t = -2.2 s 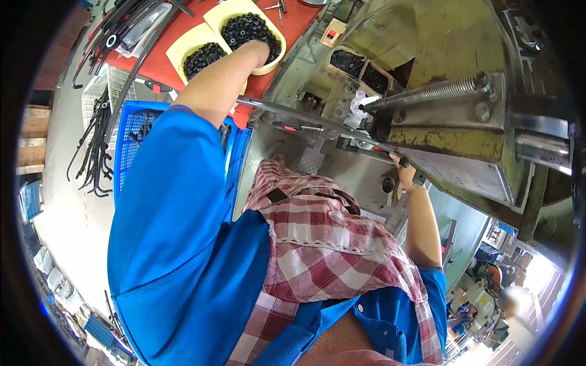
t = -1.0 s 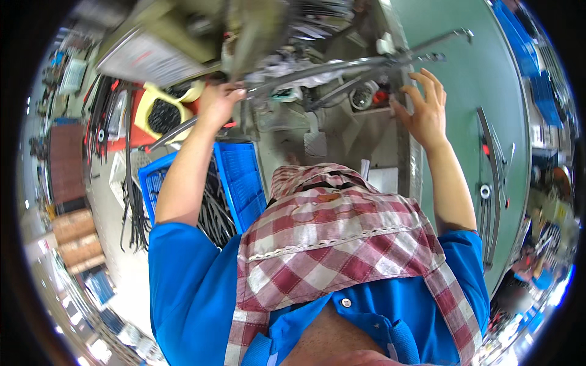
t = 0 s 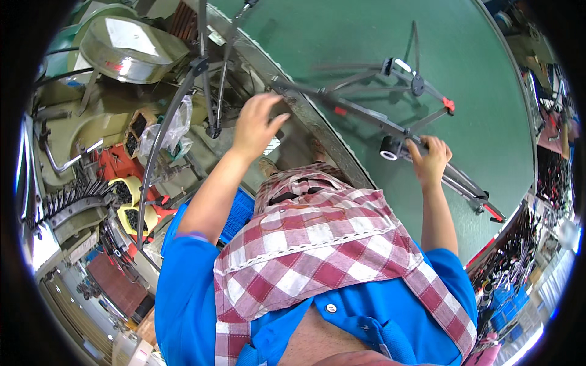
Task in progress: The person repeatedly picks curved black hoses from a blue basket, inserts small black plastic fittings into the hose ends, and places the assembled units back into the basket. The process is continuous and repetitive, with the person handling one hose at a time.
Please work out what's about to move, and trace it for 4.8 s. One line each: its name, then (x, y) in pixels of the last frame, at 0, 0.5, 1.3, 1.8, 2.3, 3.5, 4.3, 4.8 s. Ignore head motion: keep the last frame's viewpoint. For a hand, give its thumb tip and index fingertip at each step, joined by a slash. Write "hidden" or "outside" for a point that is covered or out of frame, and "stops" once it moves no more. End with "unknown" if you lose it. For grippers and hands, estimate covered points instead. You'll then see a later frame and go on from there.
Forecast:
folding metal linkage frame with black disc and red clips: (389, 119) (378, 156) (274, 200) (169, 272) (152, 263) (198, 231) (232, 203) (233, 199)
left hand: (282, 120)/(274, 104) (311, 144)/(312, 131) (251, 180)/(251, 185) (164, 190)/(168, 188) (148, 181)/(151, 182) (149, 106)/(151, 103) (165, 135)/(161, 131) (185, 163)/(178, 159)
right hand: (409, 145)/(421, 139) (410, 123)/(424, 132) (323, 142)/(347, 146) (202, 182)/(228, 169) (183, 172)/(199, 156) (231, 144)/(261, 136) (289, 120)/(323, 121) (294, 112)/(330, 114)

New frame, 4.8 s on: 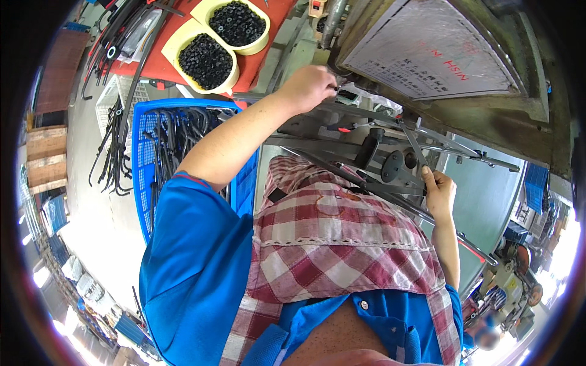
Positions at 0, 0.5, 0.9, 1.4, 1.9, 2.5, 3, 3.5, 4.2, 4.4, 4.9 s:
curved dark metal tube frame: (380, 118) (384, 112) (385, 114) (387, 110) (385, 101) (385, 101) (385, 101) (385, 101) (395, 95) (392, 96) (348, 88)
folding metal linkage frame with black disc and red clips: (380, 172) (395, 174) (390, 173) (396, 172) (392, 166) (397, 163) (397, 163) (397, 163) (390, 162) (387, 168) (388, 157)
left hand: (336, 98)/(329, 86) (326, 102)/(309, 89) (323, 103)/(311, 93) (338, 94)/(330, 78) (235, 59)/(235, 52) (244, 67)/(237, 64) (384, 96)/(369, 80) (380, 110)/(371, 93) (346, 79)/(342, 81) (349, 80)/(343, 81) (339, 127)/(332, 123)
right hand: (425, 168)/(430, 187) (443, 178)/(447, 199) (439, 178)/(443, 198) (442, 172)/(446, 193) (448, 138)/(450, 142) (399, 44)/(401, 41) (397, 45)/(402, 44) (398, 41)/(402, 41) (401, 55)/(404, 52) (396, 64)/(400, 58) (344, 85)/(347, 80)

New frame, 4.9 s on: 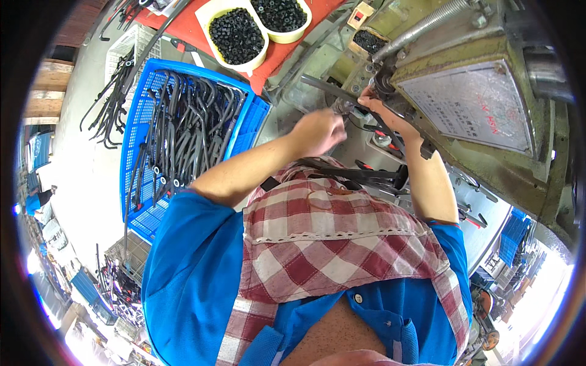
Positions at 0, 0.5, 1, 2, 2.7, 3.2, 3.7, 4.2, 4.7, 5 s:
curved dark metal tube frame: (366, 102) (375, 113) (374, 109) (403, 129) (410, 143) (410, 147) (413, 144) (414, 147) (468, 193) (484, 218)
folding metal linkage frame with black disc and red clips: (389, 178) (386, 176) (392, 171) (410, 165) (401, 190) (409, 190) (414, 185) (411, 186) (476, 237) (475, 258)
left hand: (345, 137)/(339, 130) (350, 177)/(345, 166) (352, 131)/(349, 133) (364, 98)/(361, 99) (368, 103)/(365, 104) (370, 101)/(364, 103) (383, 117)/(376, 136) (396, 124)/(393, 142) (435, 239)/(439, 231) (415, 195)/(415, 189)
right hand: (362, 99)/(366, 95) (371, 117)/(371, 107) (375, 109)/(373, 101) (407, 183)/(417, 175) (402, 220)/(419, 221) (394, 221)/(407, 220) (403, 220)/(414, 219) (403, 218)/(414, 215) (467, 249)/(474, 251) (454, 150)/(457, 152)

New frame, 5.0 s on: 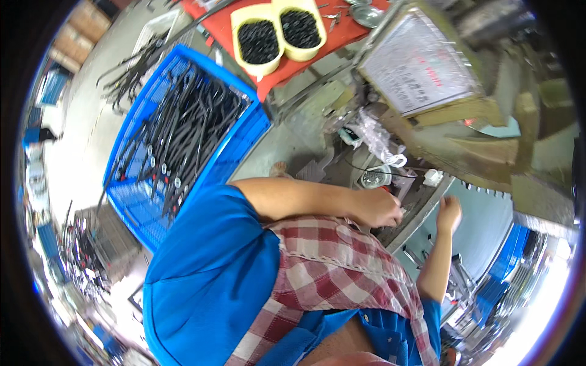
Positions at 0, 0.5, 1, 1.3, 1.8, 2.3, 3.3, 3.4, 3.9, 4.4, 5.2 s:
curved dark metal tube frame: hidden hidden (203, 145) (208, 146) (218, 144) (203, 139) (365, 188) (373, 186) (353, 198) (350, 165) (375, 133)
left hand: (392, 227)/(393, 223) (250, 186)/(251, 183) (223, 155)/(224, 154) (224, 152)/(222, 143) (232, 149)/(232, 136) (214, 151)/(217, 139) (365, 246)/(394, 202) (345, 201)/(361, 154) (341, 199)/(340, 186) (321, 159)/(321, 144) (363, 132)/(355, 124)
right hand: (443, 198)/(446, 201) (406, 104)/(409, 98) (417, 108)/(424, 111) (424, 107)/(428, 106) (421, 96)/(430, 97) (382, 145)/(388, 141) (376, 201)/(365, 179) (404, 209)/(386, 194) (423, 262)/(425, 264) (387, 213)/(397, 205) (413, 194)/(420, 192)

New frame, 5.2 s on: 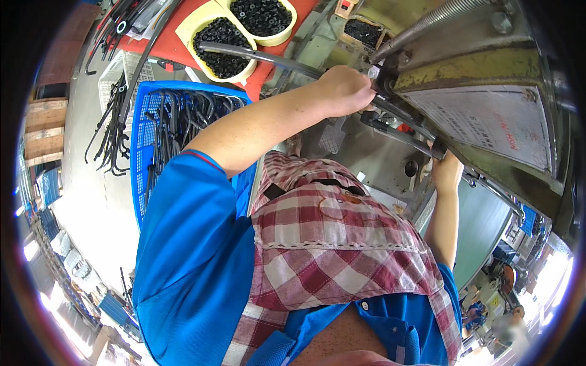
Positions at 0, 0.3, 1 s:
right hand: (437, 144)/(442, 139) (432, 139)/(443, 131) (426, 131)/(433, 125)

